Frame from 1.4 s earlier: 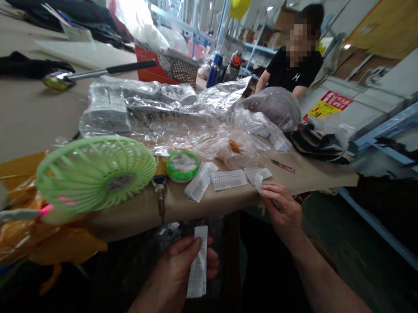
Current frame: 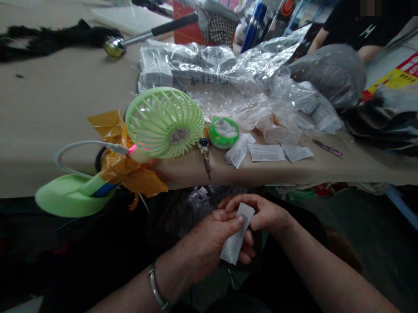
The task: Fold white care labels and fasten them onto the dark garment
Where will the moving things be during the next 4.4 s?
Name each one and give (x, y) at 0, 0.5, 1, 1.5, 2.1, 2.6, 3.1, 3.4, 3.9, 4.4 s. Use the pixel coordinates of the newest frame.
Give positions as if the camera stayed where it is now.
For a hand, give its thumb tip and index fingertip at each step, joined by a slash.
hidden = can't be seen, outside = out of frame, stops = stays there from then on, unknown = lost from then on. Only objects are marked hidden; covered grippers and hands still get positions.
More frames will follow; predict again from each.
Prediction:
white care label stack: (236, 234) (234, 233) (227, 225) (221, 214) (207, 193) (208, 186) (208, 181) (210, 189) hidden hidden
white care label: hidden hidden hidden hidden hidden hidden hidden hidden (237, 153) (239, 184)
left hand: (248, 215)/(254, 236) (247, 215)/(253, 227) (240, 211)/(245, 219) (229, 206)/(234, 225) (208, 197)/(215, 194) (203, 188)/(210, 189) (202, 185)/(209, 188) (205, 191)/(211, 196) (213, 199)/(218, 195) (226, 193)/(234, 196)
right hand: (251, 232)/(230, 210) (244, 226)/(227, 210) (236, 213)/(228, 196) (227, 200)/(228, 202) (215, 189)/(213, 193) (214, 183)/(212, 187) (213, 179)/(211, 183) (216, 189)/(213, 186) (241, 174)/(234, 162) (246, 198)/(239, 198)

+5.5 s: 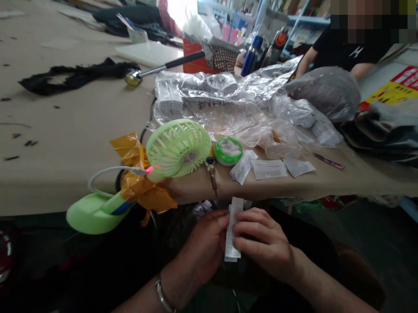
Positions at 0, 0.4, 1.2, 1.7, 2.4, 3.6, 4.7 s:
white care label: (234, 228) (227, 231) (234, 233) (225, 238) hidden hidden hidden
white care label: hidden (295, 167) (304, 168) (230, 229) (247, 251) (254, 291) (218, 211)
left hand: (240, 216)/(242, 217) (236, 211)/(240, 215) (237, 212)/(239, 216) (236, 218)/(237, 220) (248, 225)/(250, 228) (258, 249)/(257, 258) (214, 210)/(220, 214)
right hand: (242, 243)/(235, 245) (235, 244)/(229, 247) (306, 185)/(300, 181) (234, 252)/(225, 252) (248, 272)/(238, 267) (253, 241)/(244, 219) (223, 206)/(222, 212)

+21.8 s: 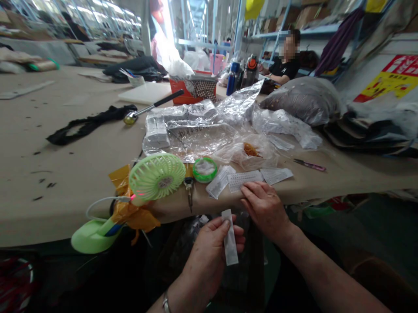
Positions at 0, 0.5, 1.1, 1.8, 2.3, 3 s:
white care label: (245, 180) (242, 212) (232, 237) (237, 235) (231, 240) hidden
white care label: hidden hidden (278, 176) (283, 180) (235, 237) (228, 247)
left hand: (233, 220)/(237, 218) (235, 218)/(238, 216) (243, 222)/(241, 222) (241, 221)/(240, 220) (241, 223)/(240, 222) (234, 225)/(241, 227)
right hand: (245, 197)/(241, 188) (248, 217)/(242, 217) (238, 244)/(234, 248) (283, 193)/(278, 188) (242, 251)/(233, 251) (248, 237)/(244, 223)

